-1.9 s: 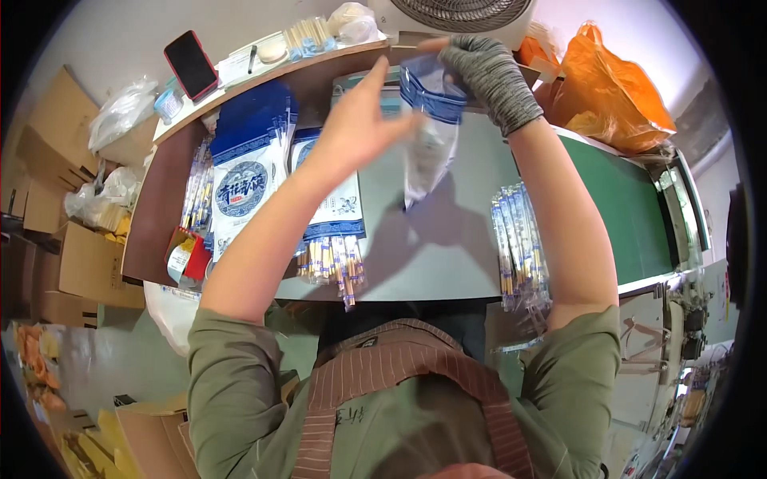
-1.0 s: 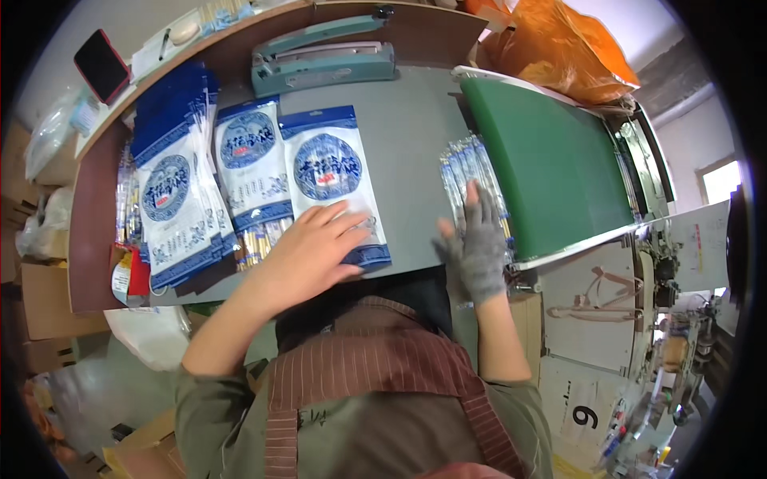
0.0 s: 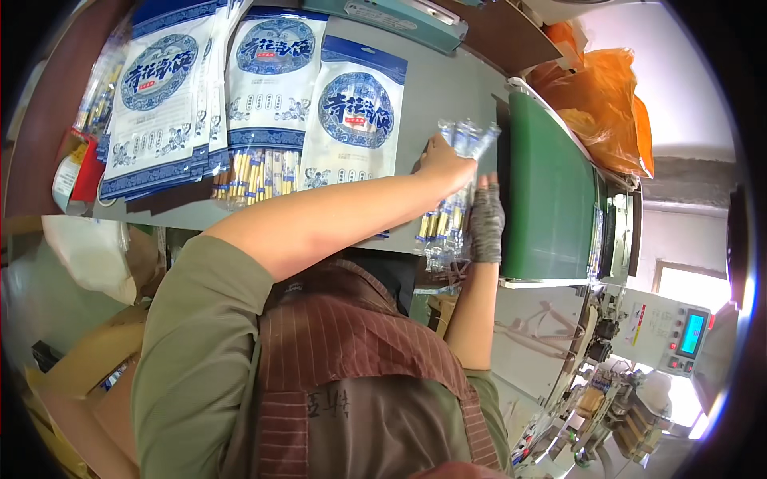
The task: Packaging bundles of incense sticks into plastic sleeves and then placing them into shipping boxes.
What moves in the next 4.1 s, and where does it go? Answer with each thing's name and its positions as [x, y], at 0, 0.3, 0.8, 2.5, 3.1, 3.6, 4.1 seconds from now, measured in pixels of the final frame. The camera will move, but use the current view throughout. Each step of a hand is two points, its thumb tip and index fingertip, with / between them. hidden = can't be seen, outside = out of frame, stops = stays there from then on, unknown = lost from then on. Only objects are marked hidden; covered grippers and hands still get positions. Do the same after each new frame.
bundle of wrapped sticks: [453, 192] [470, 181] [596, 205] [557, 401] [345, 399] [427, 333] [472, 329]
blue and white plastic sleeve: [153, 96] [153, 96] [153, 96] [153, 96] [144, 107] [165, 74] hidden
left hand: [470, 167]/[445, 148] [491, 154]/[457, 138] [471, 212]/[483, 166] [429, 324]/[438, 303] [160, 193]/[163, 160] [152, 141]/[154, 129] [133, 137]/[141, 121]
right hand: [475, 192]/[483, 175] [462, 147]/[459, 150] [510, 172]/[535, 133] [434, 260]/[420, 248] [342, 201]/[340, 212] [347, 191]/[340, 188] [368, 182]/[364, 187]

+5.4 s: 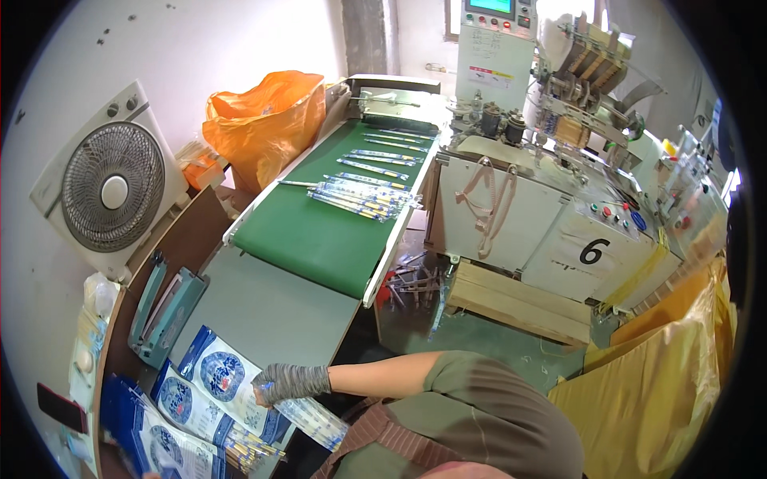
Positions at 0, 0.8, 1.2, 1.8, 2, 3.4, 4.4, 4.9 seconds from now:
bundle of wrapped sticks: [307, 417] [349, 381] [352, 382] [363, 379] [366, 378] [318, 399] [354, 407] hidden
blue and white plastic sleeve: hidden [257, 334] [270, 328] [273, 329] [268, 327] [226, 379] [282, 366] [214, 287]
left hand: outside/[155, 471] [305, 364]/[302, 364] [312, 364]/[311, 364] [312, 370]/[311, 363] [304, 368]/[300, 358] [280, 376]/[270, 368] [334, 413]/[330, 406] [153, 279]/[151, 273]
right hand: [260, 404]/[267, 405] [316, 347]/[323, 355] [321, 343]/[325, 350] [334, 338]/[338, 344] [336, 336]/[340, 342] [277, 379]/[272, 373] [356, 404]/[359, 394] [204, 244]/[191, 247]

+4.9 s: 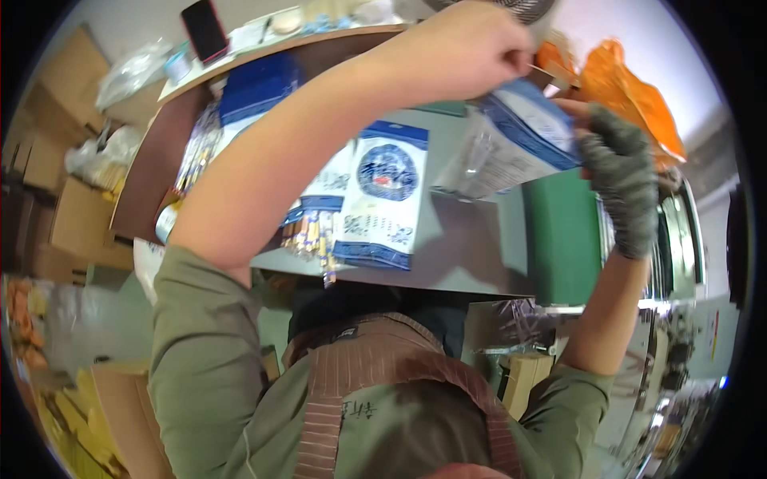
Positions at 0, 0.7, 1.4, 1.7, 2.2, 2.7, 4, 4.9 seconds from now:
blue and white plastic sleeve: [509, 144] [463, 184] [463, 184] [463, 184] [463, 184] [463, 184] [497, 160] [331, 173]
blue and white plastic sleeve with sticks: [328, 177] [314, 154] [329, 108] [326, 91] [306, 86] [301, 118] [351, 163] [351, 163]
left hand: [514, 75]/[514, 68] [304, 221]/[301, 198] [346, 144]/[330, 119] [269, 92]/[272, 96] [272, 47]/[281, 44] [258, 42]/[274, 31] [506, 197]/[476, 81] [324, 217]/[317, 177]
right hand: [572, 129]/[556, 110] [382, 243]/[384, 219] [353, 90]/[351, 79] [336, 44]/[344, 43] [361, 37]/[364, 40] [313, 74]/[314, 41] [527, 120]/[519, 107] [373, 238]/[369, 221]

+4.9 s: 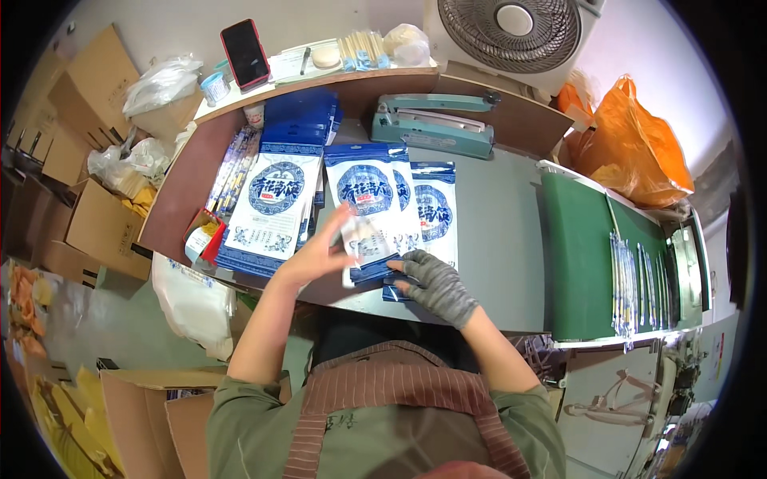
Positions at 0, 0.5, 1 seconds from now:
blue and white plastic sleeve: [431, 228] [445, 215] [446, 218]
blue and white plastic sleeve: [366, 212] [403, 208] [391, 238]
blue and white plastic sleeve with sticks: [404, 204] [427, 192] [394, 238]
left hand: [358, 255]/[351, 215] [409, 205]/[401, 198] [398, 242]/[380, 245]
right hand: [404, 277]/[400, 261] [446, 236]/[449, 214] [470, 232]/[471, 209]

